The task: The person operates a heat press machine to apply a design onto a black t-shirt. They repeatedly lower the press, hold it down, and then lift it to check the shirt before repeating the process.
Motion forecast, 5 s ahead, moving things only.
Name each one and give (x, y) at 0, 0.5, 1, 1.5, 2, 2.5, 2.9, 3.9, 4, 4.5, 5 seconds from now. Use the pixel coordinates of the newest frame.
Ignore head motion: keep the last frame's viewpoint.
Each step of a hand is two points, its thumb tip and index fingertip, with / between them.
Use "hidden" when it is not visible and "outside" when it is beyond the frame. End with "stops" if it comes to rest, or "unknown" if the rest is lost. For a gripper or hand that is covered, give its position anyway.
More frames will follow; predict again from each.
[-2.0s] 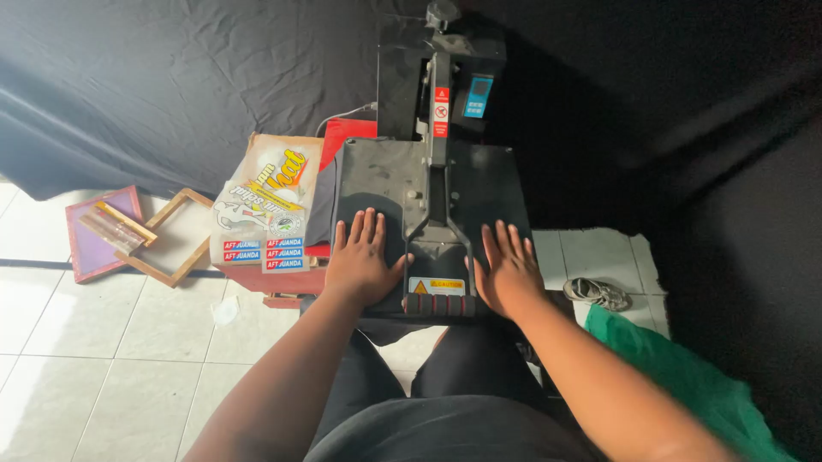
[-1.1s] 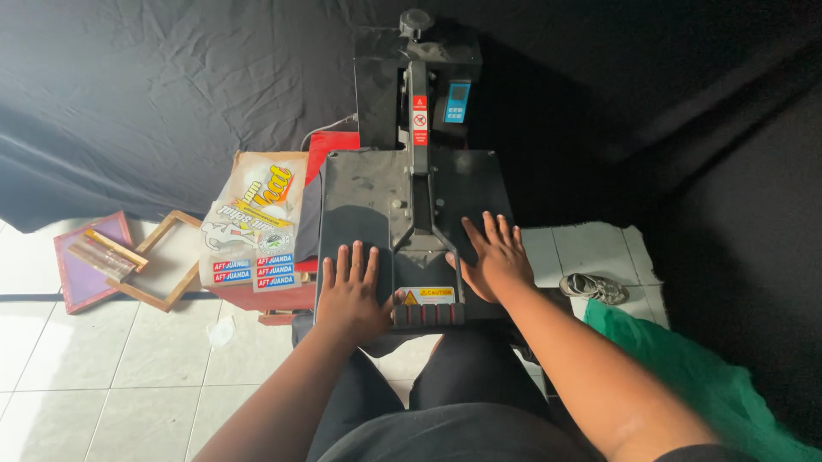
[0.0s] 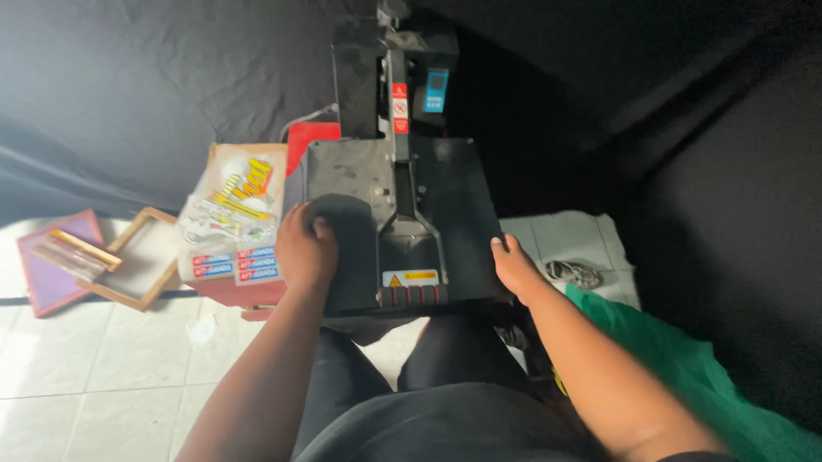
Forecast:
black heat press lid with lever handle: (399, 219) (400, 223) (404, 221) (404, 220) (397, 220) (394, 219) (401, 220) (400, 219) (401, 220) (400, 214) (403, 159)
left hand: (319, 223)/(308, 204) (303, 265)/(306, 274) (418, 317)/(413, 279) (374, 272)/(353, 238) (371, 250)/(349, 219) (369, 249)/(346, 219) (366, 259)/(351, 228) (310, 304)/(314, 304) (309, 304)/(314, 304) (301, 294)/(309, 282) (279, 190)/(290, 183)
right hand: (494, 236)/(505, 238) (493, 233)/(502, 238) (423, 305)/(416, 270) (448, 299)/(446, 271) (412, 296)/(407, 284) (469, 266)/(458, 251) (507, 280)/(506, 286) (512, 281)/(508, 288) (511, 281)/(508, 288) (527, 269)/(516, 267) (555, 169)/(528, 161)

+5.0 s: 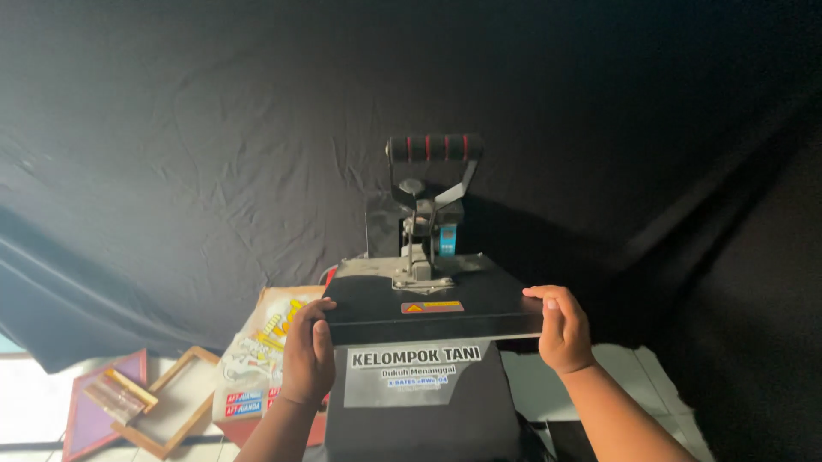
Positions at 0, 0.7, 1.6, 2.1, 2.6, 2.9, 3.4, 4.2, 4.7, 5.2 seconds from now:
black heat press lid with lever handle: (424, 294) (426, 275) stops
left hand: (318, 324)/(328, 318) (320, 425)/(330, 391) (374, 428)/(369, 396) (372, 433)/(365, 401) (371, 434)/(361, 401) (370, 433)/(361, 400) (371, 432)/(360, 399) (371, 434)/(350, 398) (316, 450)/(300, 417) (302, 276)/(294, 299)
right hand: (553, 300)/(530, 293) (541, 365)/(547, 328) (469, 417)/(452, 388) (470, 423)/(454, 390) (470, 424)/(457, 390) (474, 439)/(469, 399) (494, 422)/(492, 386) (495, 385)/(502, 356) (549, 406)/(536, 374) (563, 264)/(565, 257)

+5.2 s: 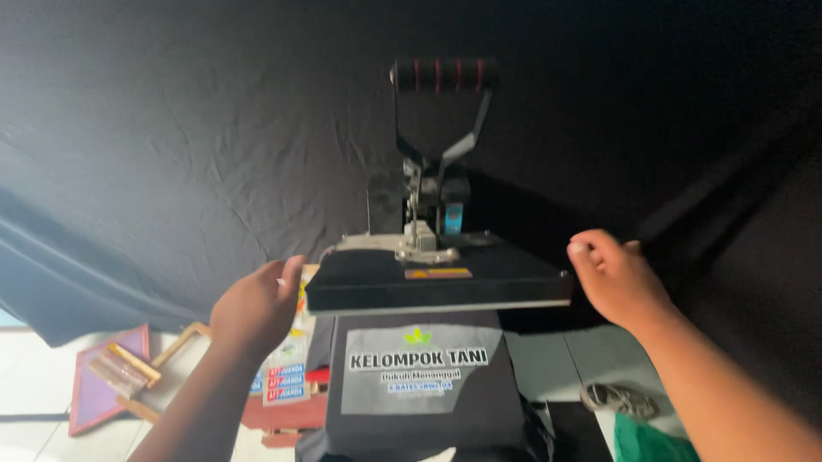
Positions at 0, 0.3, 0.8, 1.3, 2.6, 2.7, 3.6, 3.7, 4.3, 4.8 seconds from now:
black heat press lid with lever handle: (430, 271) (434, 267) (426, 315) (425, 326) stops
left hand: (297, 262)/(288, 284) (332, 256)/(318, 281) (341, 347)/(318, 371) (342, 390)/(322, 406) (407, 366)/(389, 330) (407, 366)/(389, 330) (407, 364)/(387, 329) (407, 364)/(387, 330) (407, 364)/(386, 330) (406, 366)/(382, 324)
right hand: (573, 255)/(575, 246) (558, 251)/(578, 302) (538, 348)/(558, 367) (525, 391)/(543, 396) (464, 366)/(459, 329) (462, 366)/(459, 329) (465, 363)/(469, 316) stops

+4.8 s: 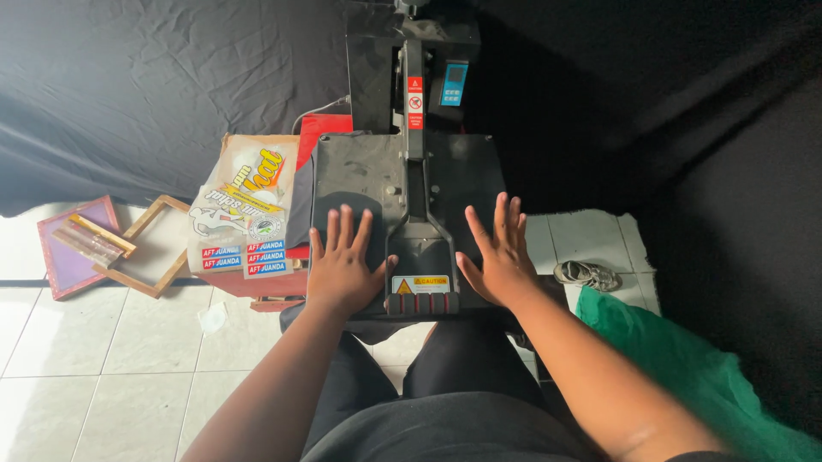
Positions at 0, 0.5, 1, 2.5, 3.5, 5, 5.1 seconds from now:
left hand: (396, 260)/(369, 214) (396, 259)/(374, 215) (397, 261)/(377, 221) (393, 262)/(367, 206) (396, 259)/(379, 220) (460, 318)/(440, 285) (453, 312)/(435, 295)
right hand: (459, 257)/(467, 208) (456, 259)/(453, 221) (456, 260)/(450, 226) (459, 257)/(464, 209) (456, 260)/(449, 225) (451, 243)/(450, 209) (453, 244)/(452, 210)

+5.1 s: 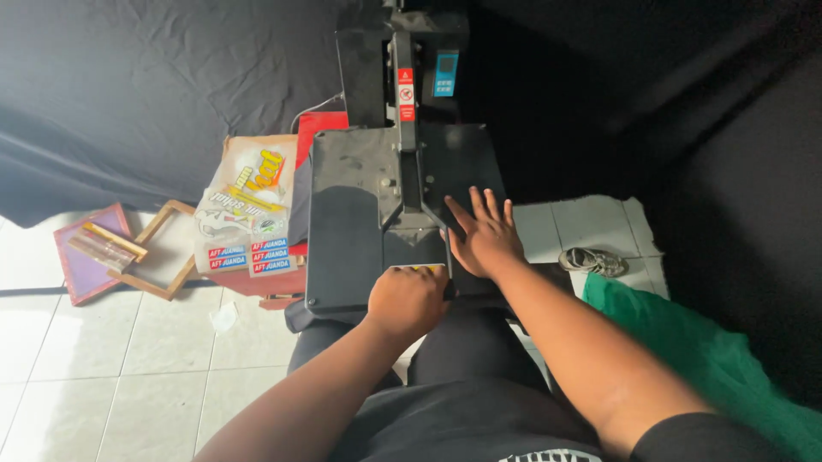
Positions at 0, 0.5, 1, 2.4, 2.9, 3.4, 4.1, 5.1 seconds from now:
left hand: (452, 298)/(434, 282) (454, 306)/(448, 265) (460, 309)/(457, 244) (371, 227)/(343, 189) (382, 243)/(356, 208) (387, 251)/(365, 210) (385, 246)/(364, 208) (362, 239)/(358, 202)
right hand: (451, 231)/(448, 198) (448, 235)/(454, 190) (452, 240)/(456, 186) (467, 230)/(477, 182) (402, 300)/(414, 288) (405, 308)/(403, 272) (402, 302)/(407, 280) (397, 306)/(395, 275)

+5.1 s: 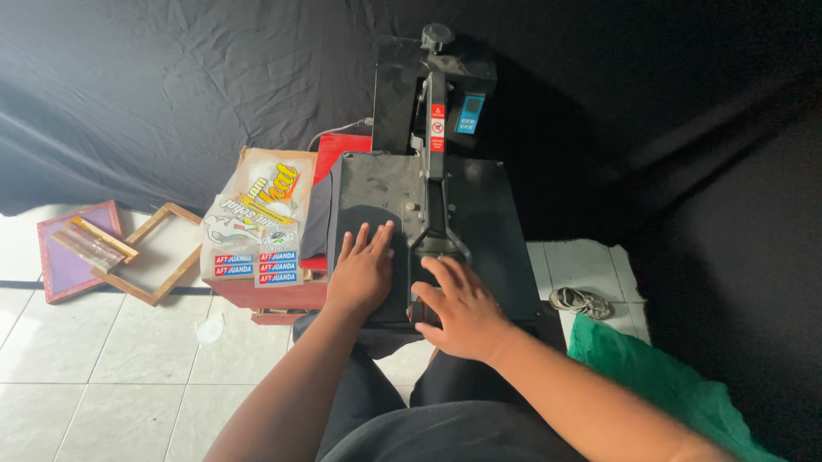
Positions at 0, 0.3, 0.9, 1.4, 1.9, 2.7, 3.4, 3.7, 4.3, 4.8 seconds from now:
black heat press lid with lever handle: (430, 236) (430, 237) (430, 239) (430, 237) (428, 241) (434, 239) (437, 237) (437, 238) (454, 201) (476, 175)
left hand: (389, 259)/(389, 222) (375, 266)/(387, 220) (400, 271)/(393, 240) (407, 275)/(393, 238) (408, 277)/(393, 240) (384, 294)/(372, 286) (341, 315)/(350, 285) (339, 315)/(348, 295) (338, 236)/(349, 216) (344, 162)/(353, 166)
right hand: (421, 326)/(422, 296) (409, 328)/(434, 308) (441, 332)/(431, 298) (449, 315)/(437, 297) (456, 313)/(449, 299) (541, 309)/(537, 313) (543, 308)/(543, 313) (543, 309)/(543, 312) (597, 236)/(571, 222) (630, 171)/(596, 176)

